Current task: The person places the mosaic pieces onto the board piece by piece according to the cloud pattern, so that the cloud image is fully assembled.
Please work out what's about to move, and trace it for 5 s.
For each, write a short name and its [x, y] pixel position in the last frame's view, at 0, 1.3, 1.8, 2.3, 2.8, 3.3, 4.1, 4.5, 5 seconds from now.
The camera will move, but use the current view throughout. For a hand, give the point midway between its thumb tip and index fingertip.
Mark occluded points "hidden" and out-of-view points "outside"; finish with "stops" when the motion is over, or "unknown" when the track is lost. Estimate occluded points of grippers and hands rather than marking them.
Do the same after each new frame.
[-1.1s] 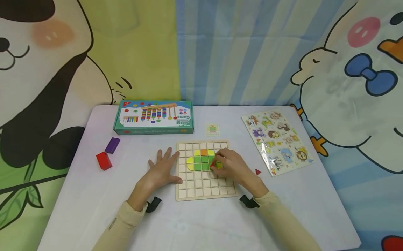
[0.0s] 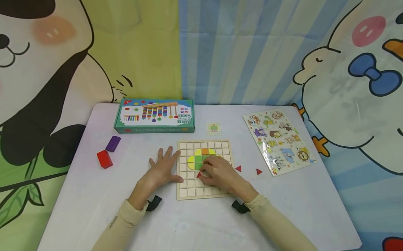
red triangle mosaic piece: [239, 169] [239, 169] [239, 168] [234, 164] [213, 167] [208, 173] stops
right hand: [199, 175] [240, 170] [239, 170] [232, 166] [211, 170] [206, 174] [210, 174] [228, 168] [253, 171]

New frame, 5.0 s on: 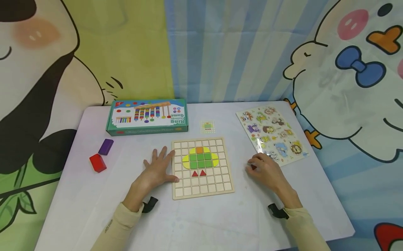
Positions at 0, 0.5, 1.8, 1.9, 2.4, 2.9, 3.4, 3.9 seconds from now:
red triangle mosaic piece: [254, 167] [254, 167] [254, 168] [255, 168] [249, 166] [229, 162] [212, 167] hidden
right hand: [247, 167] [255, 170] [254, 171] [254, 171] [248, 170] [228, 166] [211, 170] unknown

